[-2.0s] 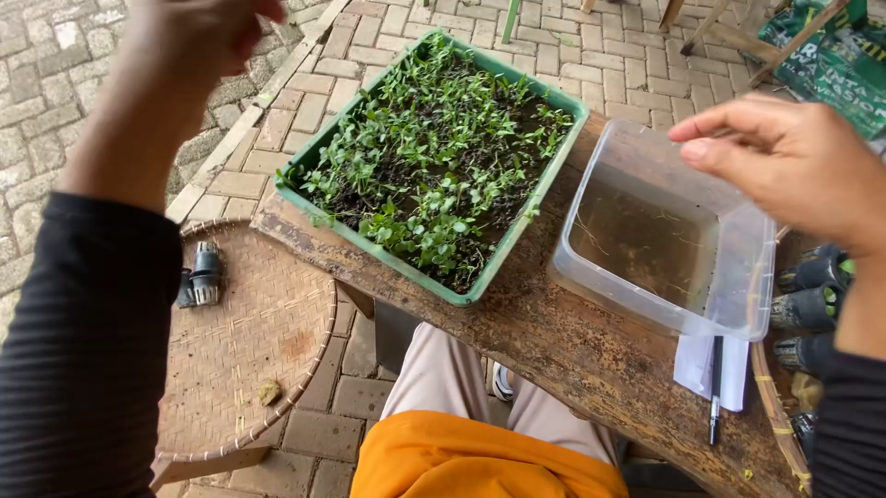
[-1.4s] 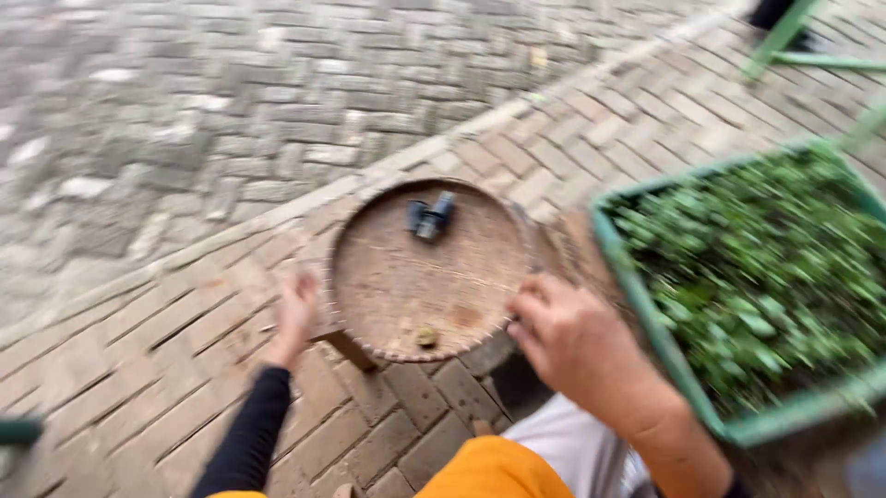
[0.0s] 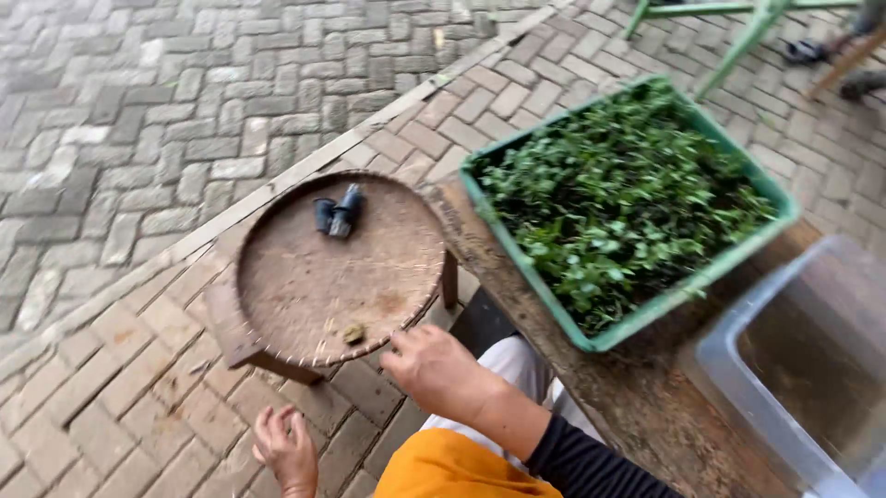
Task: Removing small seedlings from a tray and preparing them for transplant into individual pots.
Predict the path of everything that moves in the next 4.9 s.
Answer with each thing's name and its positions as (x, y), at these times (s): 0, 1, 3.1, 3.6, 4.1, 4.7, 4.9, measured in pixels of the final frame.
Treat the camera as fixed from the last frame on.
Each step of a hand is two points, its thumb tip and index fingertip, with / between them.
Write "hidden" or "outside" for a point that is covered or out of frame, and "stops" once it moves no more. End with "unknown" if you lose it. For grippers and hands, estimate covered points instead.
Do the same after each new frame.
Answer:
thin wispy sprout: hidden hidden hidden (518, 218) (529, 223) (641, 279) (674, 271)
left hand: (296, 419)/(289, 412) (481, 214)/(486, 197) (505, 221)/(517, 219) (508, 214)/(521, 223) (523, 224)/(521, 220) (624, 290)/(627, 277) (633, 294)/(640, 272)
right hand: (406, 377)/(398, 369) (468, 405)/(471, 398) unknown

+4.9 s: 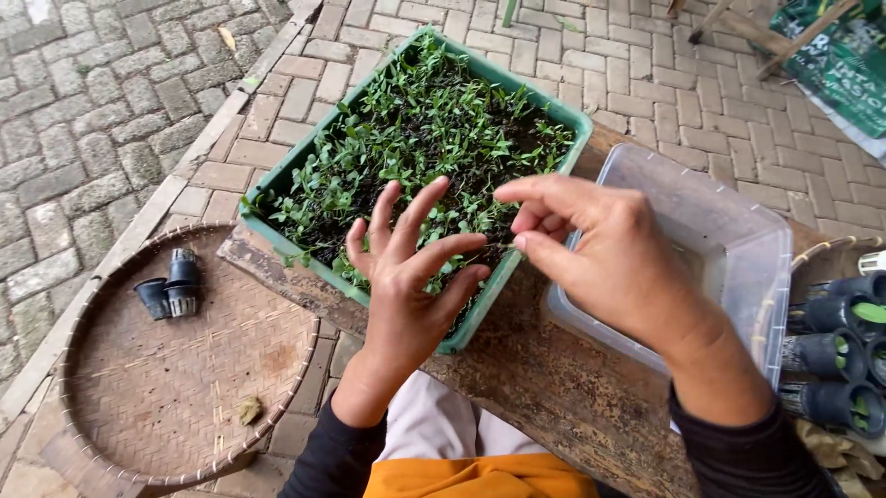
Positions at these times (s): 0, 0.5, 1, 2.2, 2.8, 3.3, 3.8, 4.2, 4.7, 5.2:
seedling with round green leaves: hidden hidden hidden hidden hidden hidden hidden hidden (430, 263) (455, 251)
thin wispy sprout: (504, 246) (500, 217) hidden hidden hidden hidden hidden hidden hidden hidden
left hand: (485, 274)/(481, 253) (514, 290)/(486, 259) (555, 280)/(497, 237) (548, 289)/(500, 245) (392, 302)/(390, 280) (442, 326)/(435, 293) (444, 322)/(426, 298) (434, 322)/(418, 304) stops
right hand: (526, 228)/(503, 188) (512, 209)/(487, 176) (523, 213)/(497, 181) (517, 228)/(494, 195) (512, 191)/(489, 191) (464, 276)/(445, 273) (451, 273)/(434, 254) (460, 266)/(453, 266) (438, 285)/(436, 275) (470, 261)/(467, 250)

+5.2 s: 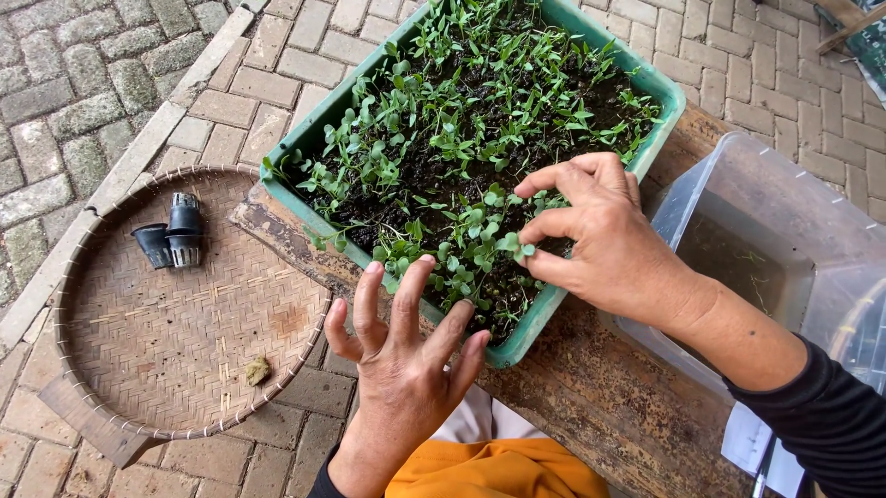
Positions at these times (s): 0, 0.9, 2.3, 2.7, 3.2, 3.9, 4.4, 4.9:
seedling with round green leaves: (514, 248) (548, 233) (508, 232) (632, 229) (761, 238) hidden hidden hidden
left hand: (480, 332)/(465, 309) (536, 253)/(528, 247) (509, 252)/(503, 250) (609, 250)/(612, 237) (718, 233)/(715, 233) (699, 234)/(685, 237) (673, 254)/(670, 242) (671, 238)/(671, 238)
right hand: (531, 262)/(529, 248) (548, 257)/(555, 239) (563, 239)/(558, 225) (663, 270)/(660, 207) (781, 263)/(785, 205) (756, 239)/(750, 238) (759, 246)/(757, 242) (772, 250)/(771, 243)

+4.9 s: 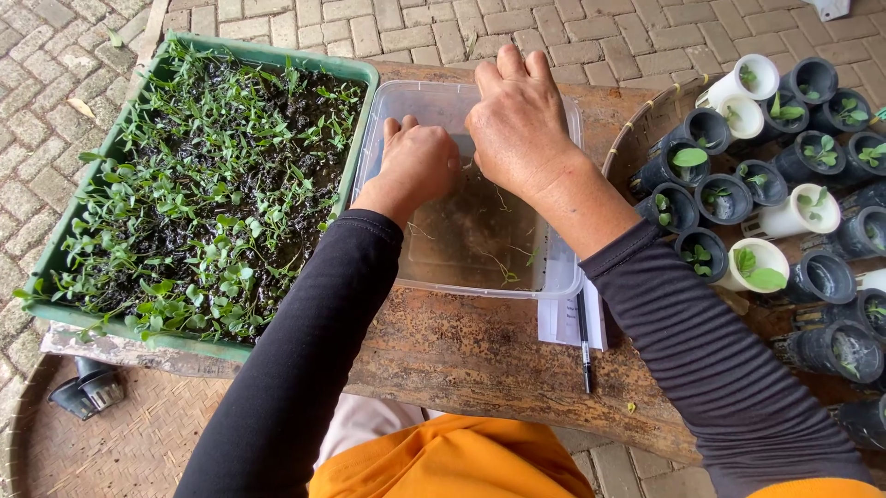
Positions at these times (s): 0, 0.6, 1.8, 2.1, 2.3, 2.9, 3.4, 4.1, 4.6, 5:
seedling with round green leaves: hidden hidden (477, 133) (477, 129) (472, 136) (465, 153) (468, 153) (464, 154) (450, 146) (445, 139)
tan rockwool piece: hidden hidden (712, 309) (737, 306) (692, 273) (478, 195) (473, 194) (470, 193) (466, 184) (477, 189)
left hand: (449, 168)/(451, 168) (476, 160)/(470, 149) (467, 158)/(455, 151) (472, 151)/(459, 148) (474, 155)/(465, 153) (467, 166)/(461, 167) (473, 171)/(463, 176) (473, 165)/(451, 183) (465, 159)/(463, 163) (463, 151)/(465, 147)
right hand: (487, 141)/(483, 135) (486, 135)/(490, 125) (725, 317)/(714, 312) (751, 312)/(764, 308) (696, 283)/(711, 257) (494, 200)/(493, 181) (488, 190)/(492, 176) (491, 197)/(488, 178) (478, 210)/(467, 197) (489, 214)/(485, 190)

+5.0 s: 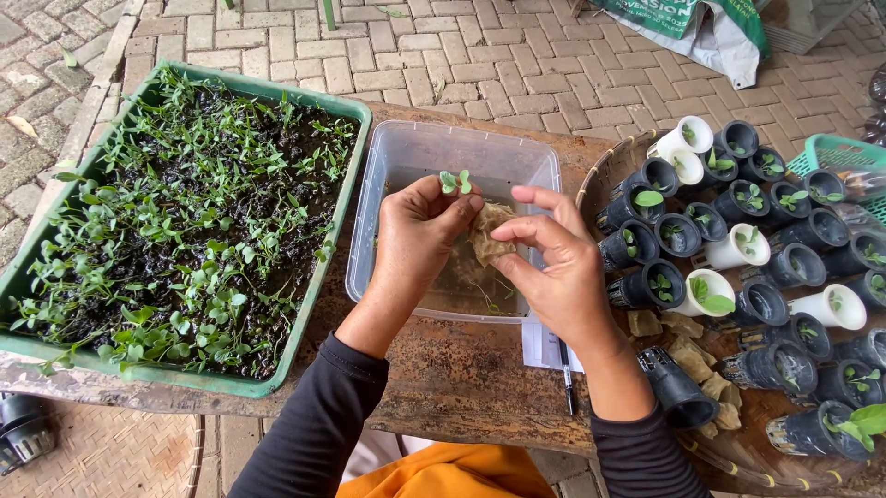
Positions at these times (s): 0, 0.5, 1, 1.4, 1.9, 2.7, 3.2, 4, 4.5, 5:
seedling with round green leaves: (457, 185) (466, 165) (478, 195) (457, 248) (384, 376) (424, 374) (433, 373) (426, 362) (373, 412) (233, 451)
tan rockwool piece: (491, 232) (490, 234) (489, 245) (477, 291) (399, 405) (406, 390) (414, 378) (405, 379) (330, 440) (205, 480)
left hand: (473, 197)/(475, 193) (477, 186)/(458, 194) (485, 219)/(480, 207) (464, 269)/(441, 278) (388, 392)/(372, 394) (394, 389)/(391, 378) (397, 384)/(401, 370) (408, 393)/(400, 356) (317, 462)/(293, 410) (72, 474)/(63, 468)
right hand: (501, 256)/(500, 234) (505, 251)/(501, 229) (502, 256)/(496, 231) (491, 291)/(483, 272) (417, 401)/(408, 387) (415, 395)/(418, 384) (416, 394)/(415, 367) (417, 393)/(409, 351) (348, 444)/(333, 418) (216, 480)/(206, 463)

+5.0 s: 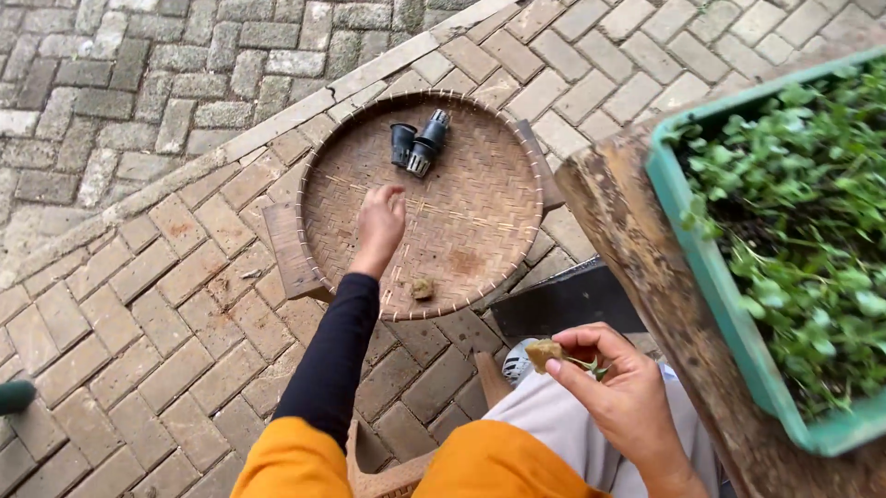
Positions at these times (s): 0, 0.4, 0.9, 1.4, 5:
seedling with round green leaves: (591, 368) (558, 333) (506, 286) hidden hidden
tan rockwool piece: (544, 354) (520, 325) (469, 272) (433, 297) hidden
black plastic net pot: (401, 142) (393, 147) (408, 229) (424, 289) outside
left hand: (403, 199)/(402, 189) (402, 163)/(376, 142) (408, 248)/(402, 217) (428, 308)/(432, 275) unknown
right hand: (553, 366)/(557, 344) (528, 334)/(531, 316) (476, 288)/(478, 269) (445, 308)/(437, 298) outside

